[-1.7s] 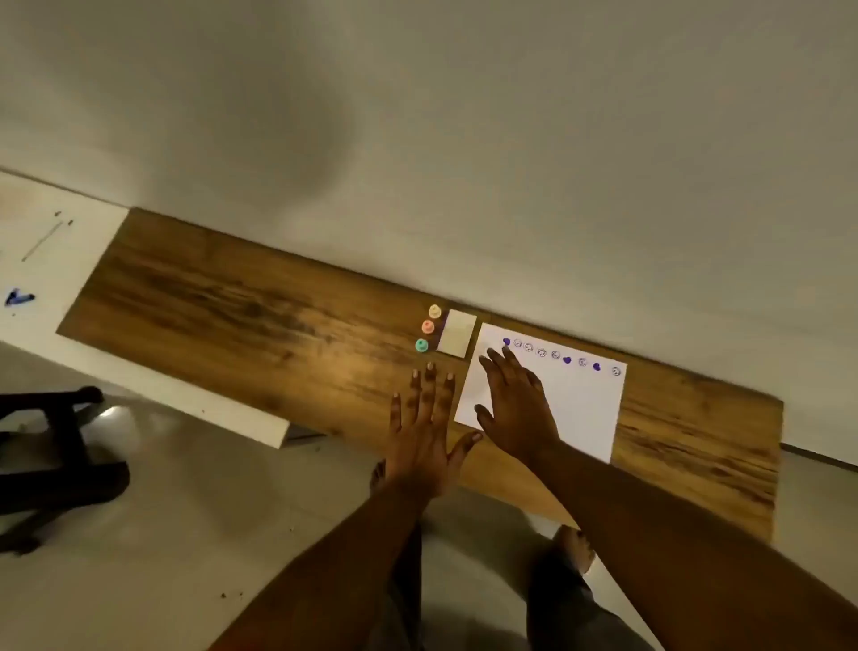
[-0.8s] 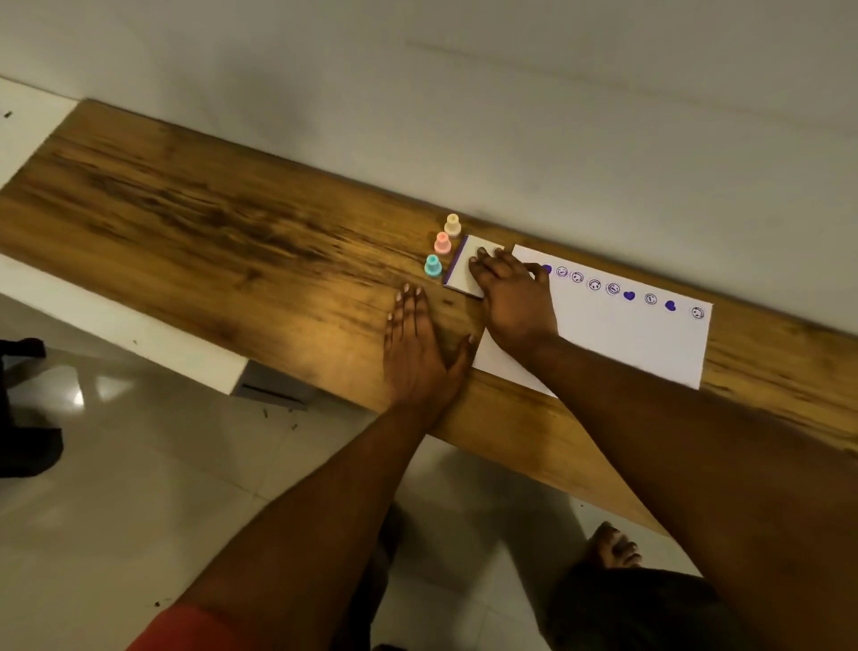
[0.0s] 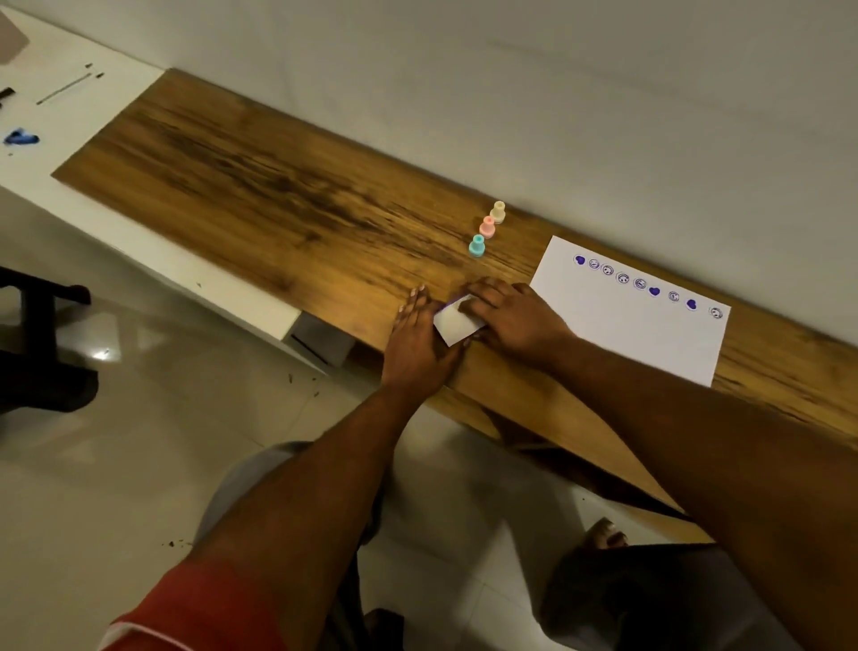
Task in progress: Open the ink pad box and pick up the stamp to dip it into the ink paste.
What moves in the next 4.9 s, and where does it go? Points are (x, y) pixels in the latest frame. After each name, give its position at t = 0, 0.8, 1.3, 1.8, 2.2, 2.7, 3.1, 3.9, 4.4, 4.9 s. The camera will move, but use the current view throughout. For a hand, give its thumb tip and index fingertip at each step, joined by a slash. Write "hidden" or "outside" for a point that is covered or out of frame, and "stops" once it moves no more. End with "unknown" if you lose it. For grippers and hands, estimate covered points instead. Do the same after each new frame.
teal stamp: (477, 246) (477, 246) (477, 246) (475, 248) (476, 240) (418, 285) (425, 300) (426, 297) (477, 300) (473, 255)
left hand: (467, 337)/(438, 301) (467, 340)/(423, 297) (468, 341)/(421, 297) (468, 339)/(421, 298) (453, 314)/(412, 285) (424, 294)/(406, 273) (426, 305)/(412, 288) (425, 310)/(416, 298) (432, 316)/(411, 293) (470, 338)/(448, 304)
right hand: (474, 331)/(461, 301) (468, 288)/(469, 294) (459, 273)/(459, 266) (475, 239)/(474, 232) (470, 239)/(476, 232) (416, 280)/(412, 274) (414, 283)/(443, 290) (425, 296)/(431, 282) (459, 302)/(480, 299) (459, 252)/(489, 261)

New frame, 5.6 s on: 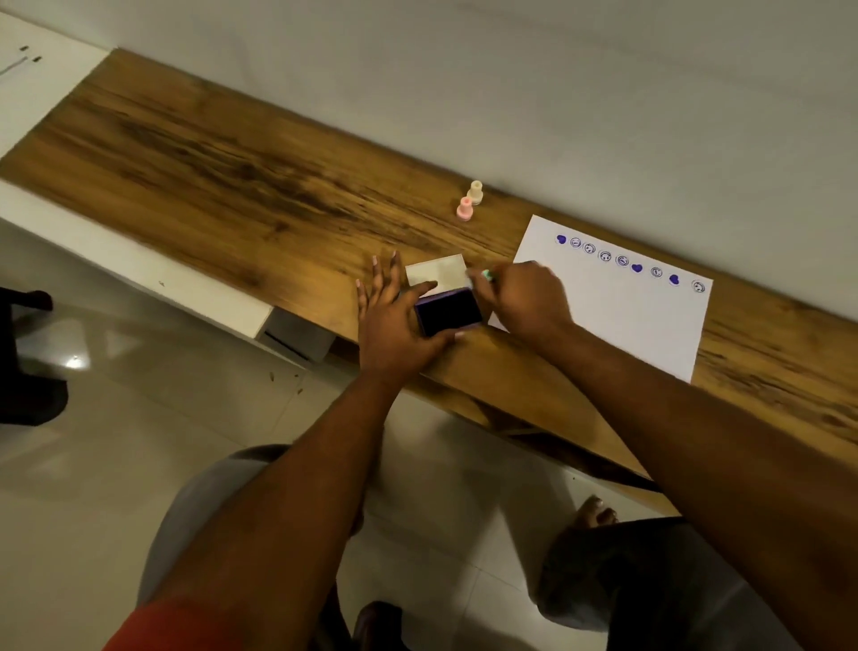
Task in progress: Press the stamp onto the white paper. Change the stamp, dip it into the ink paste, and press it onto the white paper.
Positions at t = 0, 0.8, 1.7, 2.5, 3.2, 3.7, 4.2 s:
teal stamp: (487, 275) (554, 227) (549, 219) (501, 229) (398, 294) (395, 295) (391, 279)
left hand: (462, 324)/(430, 281) (568, 323)/(546, 276) (572, 323)/(549, 275) (435, 290)/(414, 270) (405, 311)/(386, 296) (409, 306)/(388, 291) (408, 301)/(370, 279)
right hand: (470, 270)/(488, 291) (559, 210)/(571, 237) (544, 208)/(561, 228) (495, 230)/(506, 219) (393, 295)/(399, 281) (402, 293)/(404, 290) (383, 277)/(394, 273)

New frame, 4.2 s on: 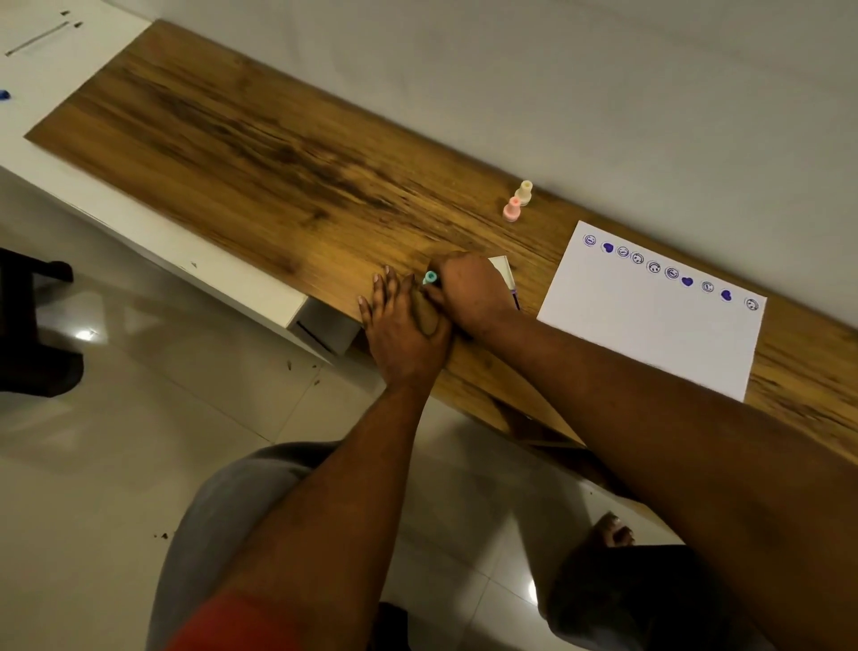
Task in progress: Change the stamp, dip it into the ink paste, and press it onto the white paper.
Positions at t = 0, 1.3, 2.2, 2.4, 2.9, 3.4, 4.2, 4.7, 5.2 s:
pink stamp: (512, 209) (532, 261) (444, 308) (438, 303) (430, 304) (502, 297) (489, 306) (491, 306) (707, 302)
left hand: (447, 302)/(408, 275) (437, 305)/(391, 272) (433, 325)/(425, 305) (429, 320)/(417, 299) (431, 317)/(421, 307) (483, 330)/(454, 289) (490, 336)/(463, 298) (494, 336)/(467, 300) (529, 341)/(502, 287)
right hand: (424, 275)/(434, 272) (533, 259)/(542, 257) (417, 309)/(451, 306) (432, 308)/(456, 304) (414, 306)/(448, 302) (492, 298)/(517, 303) (486, 315)/(500, 304) (485, 310)/(502, 301) (731, 287)/(699, 311)

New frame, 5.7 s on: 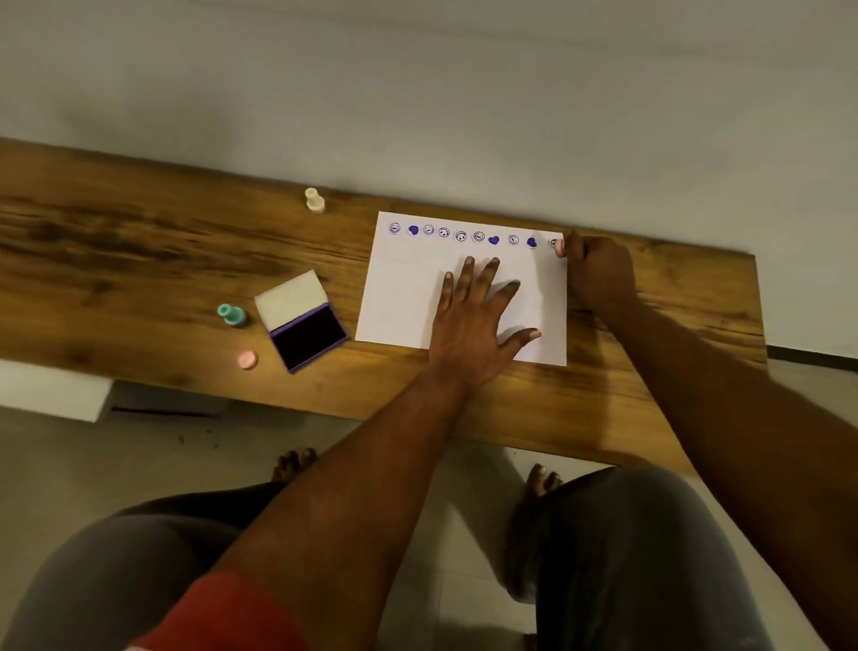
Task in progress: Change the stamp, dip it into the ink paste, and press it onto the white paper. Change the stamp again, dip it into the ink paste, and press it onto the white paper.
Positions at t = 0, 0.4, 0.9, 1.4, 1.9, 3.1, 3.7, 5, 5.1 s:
pink stamp: (559, 247) (556, 251) (568, 245) (581, 238) (595, 230) (239, 349) stops
left hand: (534, 327)/(511, 276) (535, 329)/(511, 277) (534, 329)/(509, 277) (532, 329)/(507, 276) (528, 322)/(508, 276) (251, 365)/(227, 356) (237, 358)/(236, 354) (222, 357)/(179, 347) (229, 349)/(186, 335)
right hand: (569, 232)/(562, 258) (565, 235)/(576, 270) (582, 174)/(606, 202) (545, 250)/(565, 258) (602, 227)/(580, 247) (225, 355)/(233, 331) (223, 350)/(240, 341) (204, 302)/(226, 285) (201, 304)/(229, 297)

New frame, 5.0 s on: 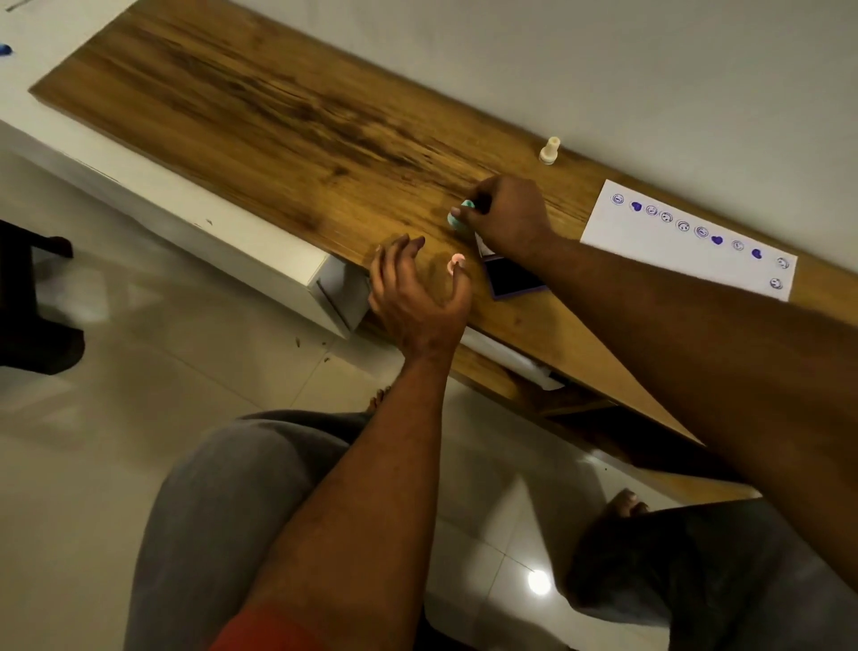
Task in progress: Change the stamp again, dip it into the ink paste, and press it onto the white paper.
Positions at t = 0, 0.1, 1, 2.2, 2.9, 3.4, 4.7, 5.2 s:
teal stamp: (460, 215) (469, 217) (495, 279) (570, 259) (523, 263) (588, 235) (828, 211) outside
left hand: (456, 262)/(420, 241) (470, 257)/(432, 232) (498, 296)/(483, 273) (529, 290)/(499, 237) (522, 294)/(489, 254) (534, 285)/(506, 238) (721, 334)/(688, 279) (737, 335)/(695, 281)
right hand: (453, 209)/(467, 202) (466, 206)/(478, 211) (493, 262)/(507, 272) (556, 249)/(568, 256) (519, 276)/(536, 263) (578, 231)/(587, 253) (854, 192)/(857, 235) (783, 256)/(792, 270)

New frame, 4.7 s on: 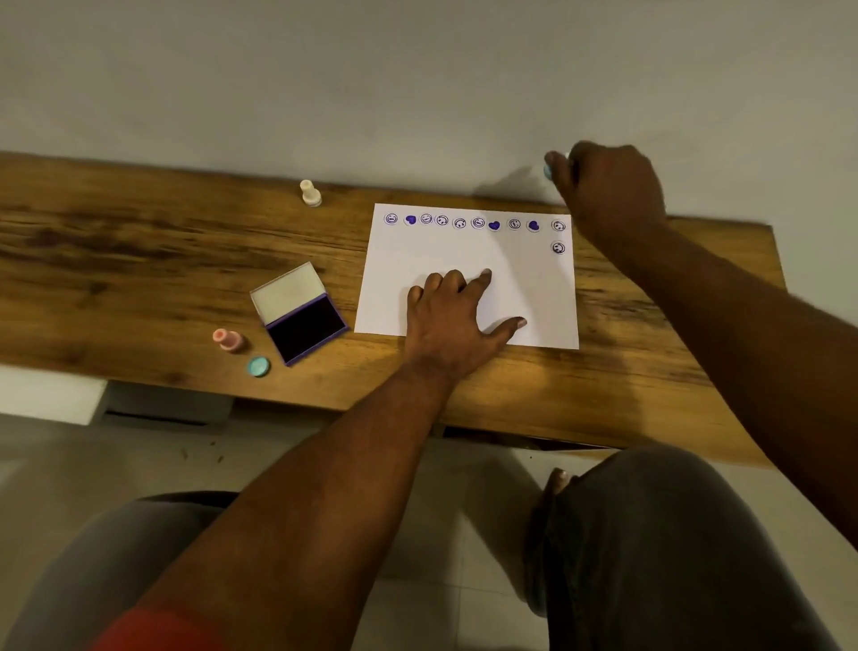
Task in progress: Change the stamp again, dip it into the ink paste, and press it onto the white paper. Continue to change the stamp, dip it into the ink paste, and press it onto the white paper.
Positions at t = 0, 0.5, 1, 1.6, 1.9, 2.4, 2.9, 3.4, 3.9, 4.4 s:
teal stamp: (550, 170) (589, 179) (627, 186) (549, 209) (417, 247) (261, 323) (244, 361) (248, 360) (250, 360) (208, 359)
left hand: (515, 315)/(477, 270) (526, 312)/(484, 269) (524, 311)/(484, 268) (495, 301)/(462, 266) (350, 316)/(315, 300) (253, 363)/(226, 362) (264, 375)/(238, 368) (258, 371)/(243, 368) (262, 379)/(244, 369) (221, 366)/(204, 364)
right hand: (555, 150)/(581, 184) (546, 220)/(567, 227) (648, 177)/(617, 204) (543, 212)/(551, 204) (404, 249)/(420, 239) (252, 327)/(264, 303) (238, 370)/(254, 345) (235, 367)/(257, 342) (246, 365)/(253, 346) (251, 344)/(255, 321)

